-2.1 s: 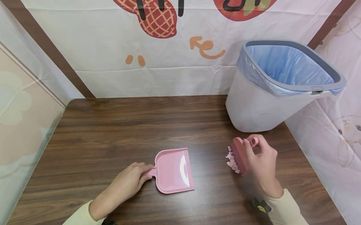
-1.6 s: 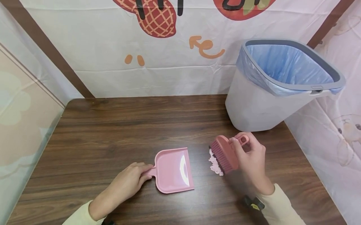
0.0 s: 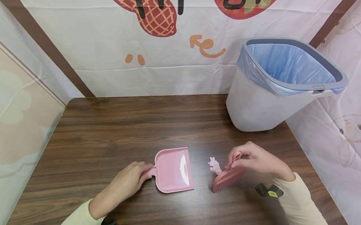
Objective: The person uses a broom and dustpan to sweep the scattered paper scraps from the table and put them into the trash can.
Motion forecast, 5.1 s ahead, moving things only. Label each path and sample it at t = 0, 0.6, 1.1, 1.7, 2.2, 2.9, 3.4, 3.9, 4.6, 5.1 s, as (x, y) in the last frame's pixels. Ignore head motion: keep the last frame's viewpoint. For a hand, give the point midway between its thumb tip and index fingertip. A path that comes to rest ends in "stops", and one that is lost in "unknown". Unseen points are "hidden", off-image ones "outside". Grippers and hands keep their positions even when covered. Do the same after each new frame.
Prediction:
small pink hand broom: (230, 176) (222, 165) (231, 148) (232, 152) (219, 154) (199, 156) (190, 158) (184, 161) (199, 156) (205, 156)
pile of paper scraps: (214, 166) (211, 160) (212, 162) (212, 162) (212, 162) (197, 165) (186, 166) (176, 172) stops
right hand: (223, 166) (219, 156) (229, 137) (223, 143) (210, 144) (192, 147) (182, 149) (179, 146) (197, 140) (203, 141)

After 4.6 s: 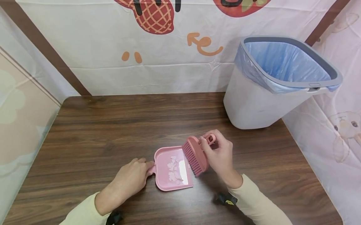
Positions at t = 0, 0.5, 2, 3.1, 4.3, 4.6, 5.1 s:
small pink hand broom: (197, 154) (203, 154) (200, 156) (196, 163) (197, 161) (193, 163) (195, 161)
right hand: (195, 138) (201, 139) (200, 142) (190, 149) (194, 147) (188, 151) (191, 148)

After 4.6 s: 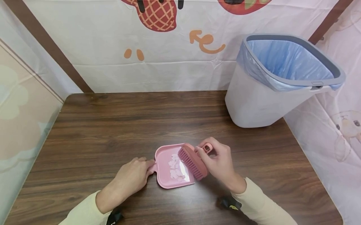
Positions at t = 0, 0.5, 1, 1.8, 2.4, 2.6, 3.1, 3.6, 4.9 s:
pink plastic dustpan: (173, 166) (173, 166) (173, 166) (173, 166) (175, 162) (175, 162) (174, 153) (173, 130) (199, 48)
small pink hand broom: (194, 160) (197, 159) (199, 156) (228, 153) (255, 150) (262, 150) stops
pile of paper scraps: (175, 167) (175, 167) (175, 167) (175, 167) (178, 164) (178, 163) (178, 155) (178, 132) (202, 52)
left hand: (147, 167) (147, 167) (147, 167) (147, 167) (149, 163) (149, 162) (150, 154) (147, 130) (165, 43)
right hand: (190, 148) (192, 146) (197, 142) (230, 137) (261, 133) (268, 134) stops

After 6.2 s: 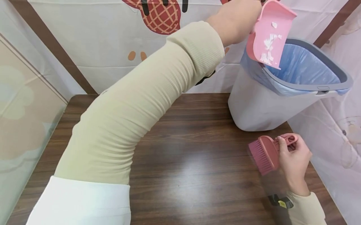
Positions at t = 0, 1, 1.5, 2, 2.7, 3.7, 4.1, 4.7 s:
pink plastic dustpan: (270, 34) (298, 47) (298, 41) (293, 36) (254, 49) (198, 119) (182, 145) (177, 161)
left hand: (250, 16) (280, 30) (277, 25) (259, 27) (217, 47) (169, 119) (152, 143) (150, 160)

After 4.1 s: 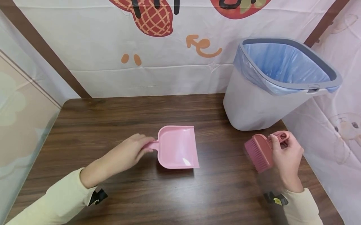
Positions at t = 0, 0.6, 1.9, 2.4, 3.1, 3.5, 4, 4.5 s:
pink plastic dustpan: (177, 147) (172, 163) stops
small pink hand broom: (262, 152) (262, 152) (211, 150) (188, 158) (178, 159) stops
left hand: (147, 145) (145, 163) (147, 162) stops
right hand: (266, 135) (266, 135) (211, 159) (182, 179) (172, 181) (173, 190) (171, 188) (172, 185)

